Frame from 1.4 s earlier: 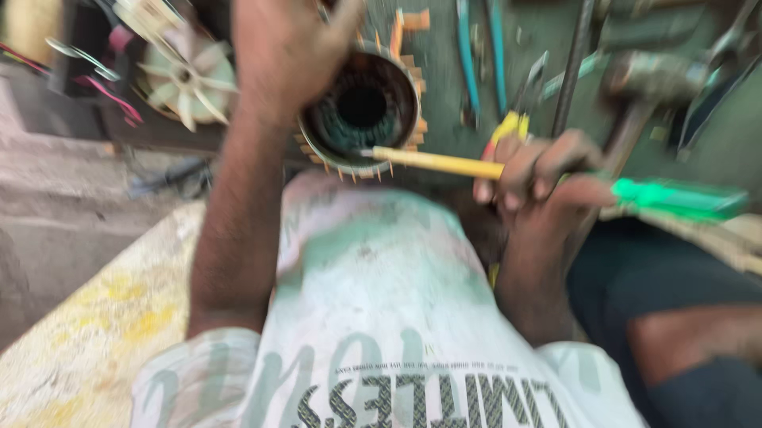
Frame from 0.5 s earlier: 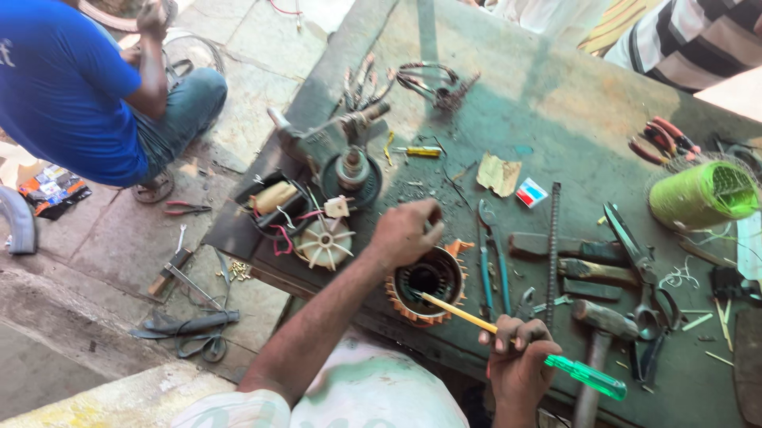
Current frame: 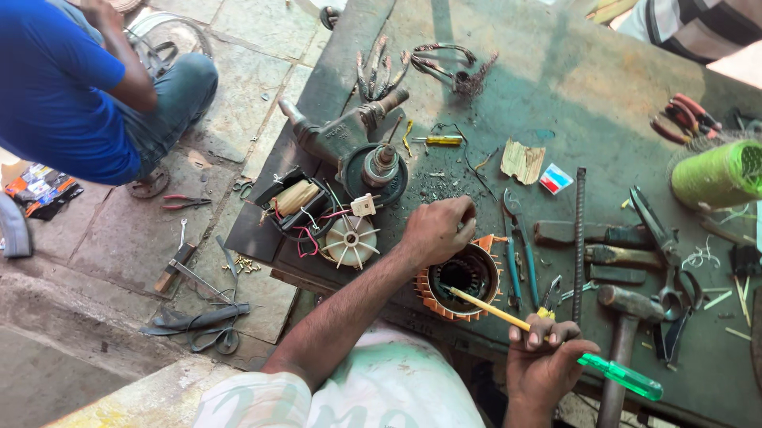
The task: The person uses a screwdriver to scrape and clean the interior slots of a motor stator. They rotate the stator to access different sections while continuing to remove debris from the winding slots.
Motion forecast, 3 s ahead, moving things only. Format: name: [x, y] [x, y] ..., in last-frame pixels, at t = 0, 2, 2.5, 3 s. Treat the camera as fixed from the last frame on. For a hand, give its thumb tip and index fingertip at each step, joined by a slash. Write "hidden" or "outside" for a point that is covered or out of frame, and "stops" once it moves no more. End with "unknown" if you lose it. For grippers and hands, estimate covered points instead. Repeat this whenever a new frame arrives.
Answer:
green-handled screwdriver with yellow shaft: [551, 339] [547, 370] [569, 366] [562, 350]
motor stator in orange finned housing: [458, 279] hidden [433, 298] [430, 299]
right hand: [597, 350]/[550, 346] [578, 379]/[536, 374] [598, 378]/[554, 370] [586, 352]/[554, 359]

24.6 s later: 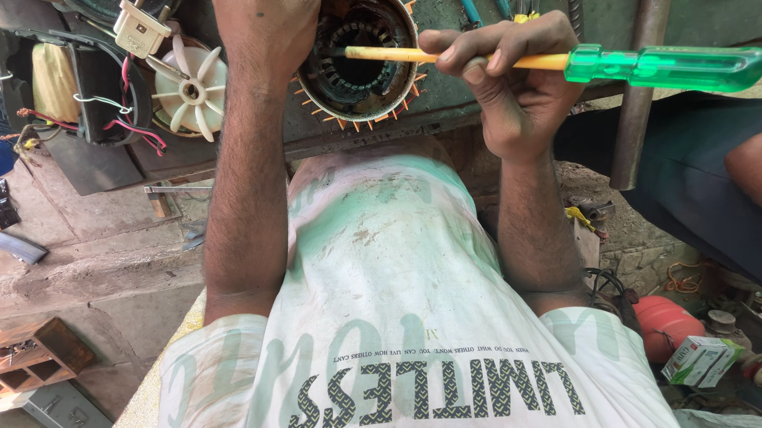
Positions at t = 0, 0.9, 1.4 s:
green-handled screwdriver with yellow shaft: [552, 61] [554, 15] [535, 47]
right hand: [473, 58]/[494, 52] [489, 17]/[499, 8] [461, 47]/[485, 37]

